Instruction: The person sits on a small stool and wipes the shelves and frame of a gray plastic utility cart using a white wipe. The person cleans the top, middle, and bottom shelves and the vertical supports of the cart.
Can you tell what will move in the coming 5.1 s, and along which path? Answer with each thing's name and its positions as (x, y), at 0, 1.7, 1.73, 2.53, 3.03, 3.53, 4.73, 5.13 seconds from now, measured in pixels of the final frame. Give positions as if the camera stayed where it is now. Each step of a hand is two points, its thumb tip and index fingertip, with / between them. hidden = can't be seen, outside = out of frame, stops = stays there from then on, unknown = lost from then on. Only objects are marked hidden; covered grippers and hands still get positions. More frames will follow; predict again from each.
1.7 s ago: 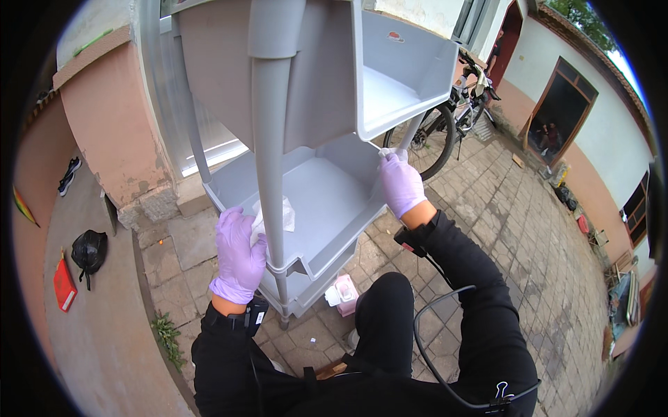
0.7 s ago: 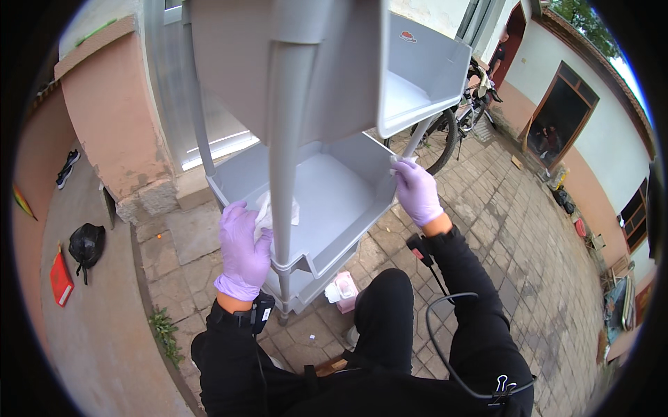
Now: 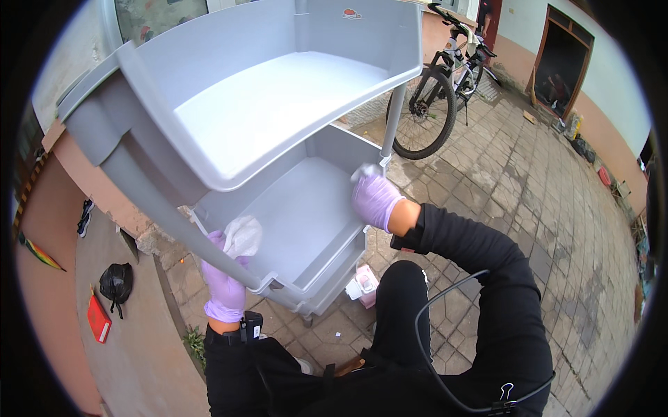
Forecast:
gray plastic utility cart: (292, 188) (263, 192) (263, 192) (275, 184) (264, 194) (269, 176) (287, 197) (289, 193)
crumpled white wipe: (365, 173) (310, 157) (305, 157) (318, 232) (323, 191) (236, 208) (294, 254) (350, 197)
right hand: (366, 201)/(370, 193) (294, 195)/(296, 193) (289, 197)/(292, 195) (337, 247)/(325, 249) (343, 222)/(323, 226) (250, 231)/(248, 229) (319, 273)/(305, 270) (355, 222)/(357, 222)

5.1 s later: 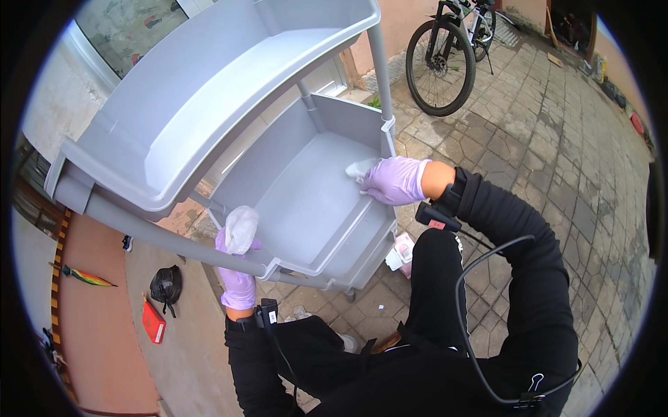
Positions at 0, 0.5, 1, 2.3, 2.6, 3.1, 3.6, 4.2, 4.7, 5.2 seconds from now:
gray plastic utility cart: (292, 177) (291, 171) (290, 162) (275, 154) (266, 156) (252, 166) (253, 159) (273, 161) (262, 176) (241, 175)
crumpled white wipe: (360, 169) (385, 164) (349, 208) (374, 124) (379, 61) (298, 54) (277, 122) (398, 7) (127, 118) (98, 161)
loose white wipe: (240, 229) (237, 230) (234, 231) (227, 232) (232, 226) (239, 221) (240, 218) (254, 214) (259, 218) (247, 213)
left hand: (240, 242)/(239, 221) (235, 242)/(236, 220) (232, 245)/(234, 223) (231, 238)/(233, 222) (233, 238)/(232, 219) (237, 238)/(235, 217) (238, 240)/(233, 215) (251, 239)/(245, 214) (267, 230)/(250, 218) (258, 227)/(242, 214)
right hand: (369, 194)/(373, 194) (393, 175)/(383, 164) (353, 237)/(338, 220) (370, 130)/(375, 132) (390, 66)/(387, 57) (288, 56)/(303, 48) (293, 122)/(282, 109) (392, 2)/outside (163, 127)/(115, 121) (131, 183)/(100, 184)

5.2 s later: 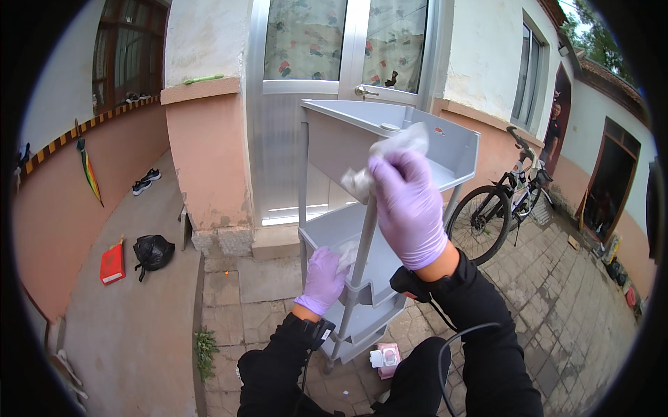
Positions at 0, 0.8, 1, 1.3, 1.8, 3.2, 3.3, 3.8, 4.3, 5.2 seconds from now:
gray plastic utility cart: (360, 229) (350, 236) (348, 238) (349, 236) (365, 199) (384, 227) (375, 228) (369, 237) stops
crumpled white wipe: (384, 158) (314, 148) (307, 109) (308, 122) (302, 135) (368, 213) (356, 231) (384, 271) (372, 296) (355, 296)
loose white wipe: (345, 255) (355, 254) (354, 253) (348, 256) hidden (328, 259) (322, 263) (339, 254) (342, 254) (344, 258)
left hand: (346, 270)/(341, 254) (350, 271)/(346, 259) (348, 267)/(344, 260) (348, 264)/(343, 261) (350, 266)/(346, 258) (334, 266)/(327, 246) (330, 268)/(325, 247) (335, 267)/(328, 246) stops
right hand: (386, 189)/(381, 171) (326, 185)/(321, 146) (312, 160)/(312, 121) (323, 164)/(319, 131) (311, 178)/(309, 148) (367, 230)/(366, 222) (362, 240)/(358, 237) (383, 289)/(385, 282) (370, 307)/(375, 303) (340, 322)/(353, 301)

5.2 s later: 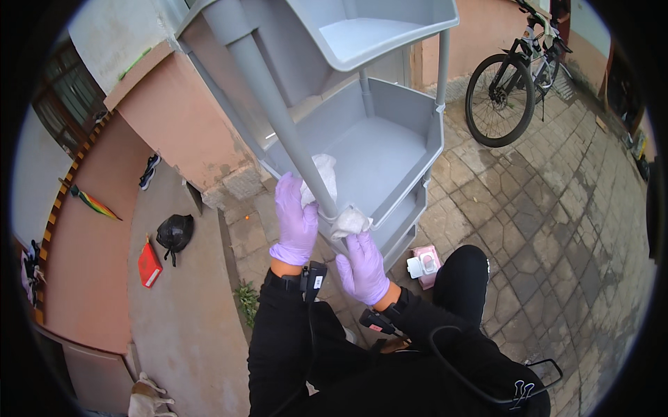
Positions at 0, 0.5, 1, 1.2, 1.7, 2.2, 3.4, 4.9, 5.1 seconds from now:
gray plastic utility cart: (350, 146) (354, 142) (358, 138) (361, 133) (358, 131) (361, 127) (322, 132) (280, 152) (277, 153)
crumpled white wipe: (351, 221) (397, 229) (409, 208) (372, 217) (428, 149) (421, 144) (412, 148) (361, 207) (349, 216)
loose white wipe: (319, 179) (318, 180) (313, 178) (310, 179) (311, 182) (311, 178) (191, 162) (174, 158) (171, 159)
left hand: (315, 199)/(302, 173) (314, 200)/(305, 172) (308, 201)/(290, 174) (304, 202)/(288, 173) (308, 197)/(293, 171) (308, 196)/(297, 169) (194, 172)/(214, 173) (166, 165)/(180, 175) (165, 166)/(180, 175)
right hand: (341, 258)/(348, 230) (398, 248)/(403, 230) (414, 208)/(415, 199) (379, 219)/(381, 208) (430, 151)/(432, 146) (422, 145)/(426, 139) (410, 146)/(413, 134) (364, 216)/(365, 200) (353, 217)/(356, 204)

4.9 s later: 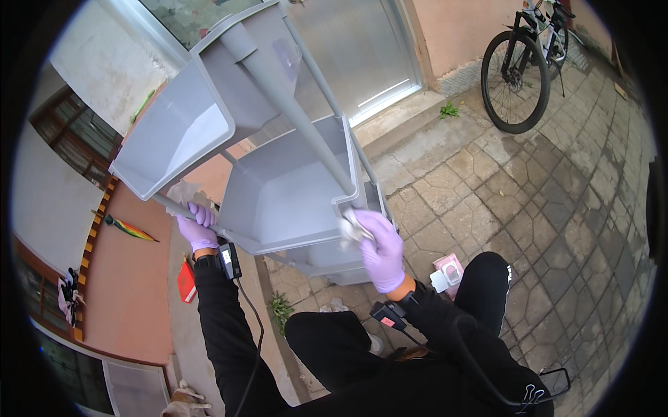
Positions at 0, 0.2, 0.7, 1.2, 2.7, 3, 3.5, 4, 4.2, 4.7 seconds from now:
gray plastic utility cart: (282, 177) (279, 179) (278, 169) (276, 196) (278, 184) (283, 177) (274, 186) (259, 198) (255, 216) (285, 183)
crumpled white wipe: (354, 228) (346, 237) (367, 225) (349, 239) (347, 199) (359, 190) (336, 257) (341, 272) (392, 182) (360, 227)
loose white wipe: (185, 197) (183, 198) (174, 243) (264, 261) (252, 255) (253, 249) (252, 252) (259, 251) (264, 257) (197, 238)
left hand: (179, 204)/(192, 211) (179, 204)/(192, 211) (185, 243)/(198, 229) (276, 264)/(301, 242) (259, 265)/(295, 255) (263, 257)/(295, 250) (264, 257)/(294, 249) (267, 255)/(298, 242) (266, 260)/(298, 248) (201, 244)/(229, 239)
right hand: (359, 237)/(357, 221) (350, 237)/(351, 224) (367, 225)/(367, 217) (356, 242)/(358, 236) (349, 220)/(346, 198) (360, 193)/(356, 176) (352, 262)/(344, 249) (348, 271)/(348, 266) (389, 188)/(386, 184) (363, 236)/(366, 232)

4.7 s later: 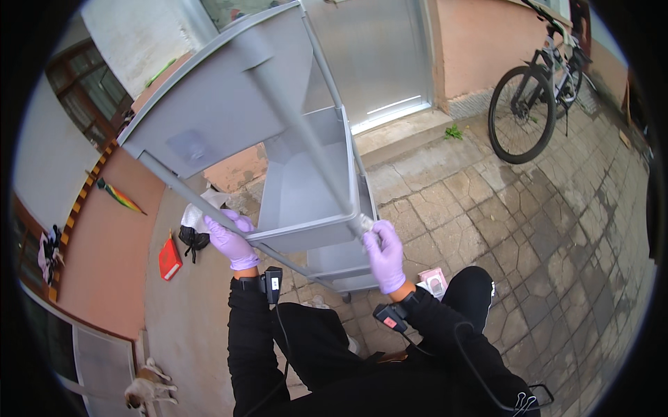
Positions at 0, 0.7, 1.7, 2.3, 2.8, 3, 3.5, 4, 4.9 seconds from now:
gray plastic utility cart: (297, 172) (301, 170) (300, 157) (302, 156) (303, 152) (307, 150) (310, 149) (311, 159) (320, 163)
crumpled white wipe: (363, 225) (335, 236) (364, 147) (366, 132) (364, 146) (368, 137) (369, 156) (370, 211) (373, 216)
loose white wipe: (200, 211) (197, 201) (210, 194) (210, 192) (212, 192) (202, 199) (209, 192) (216, 189) (219, 189)
left hand: (204, 217)/(232, 217) (197, 207)/(218, 212) (197, 206)/(217, 215) (197, 207)/(219, 214) (198, 205)/(221, 212) (201, 202)/(224, 207) (205, 199)/(230, 206) (211, 197)/(235, 205) (218, 194)/(243, 202)
right hand: (365, 234)/(367, 230) (343, 237)/(341, 230) (361, 150)/(363, 147) (363, 149)/(365, 139) (365, 162)/(364, 148) (366, 152)/(367, 140) (369, 176)/(368, 160) (373, 221)/(370, 211) (372, 225)/(382, 223)

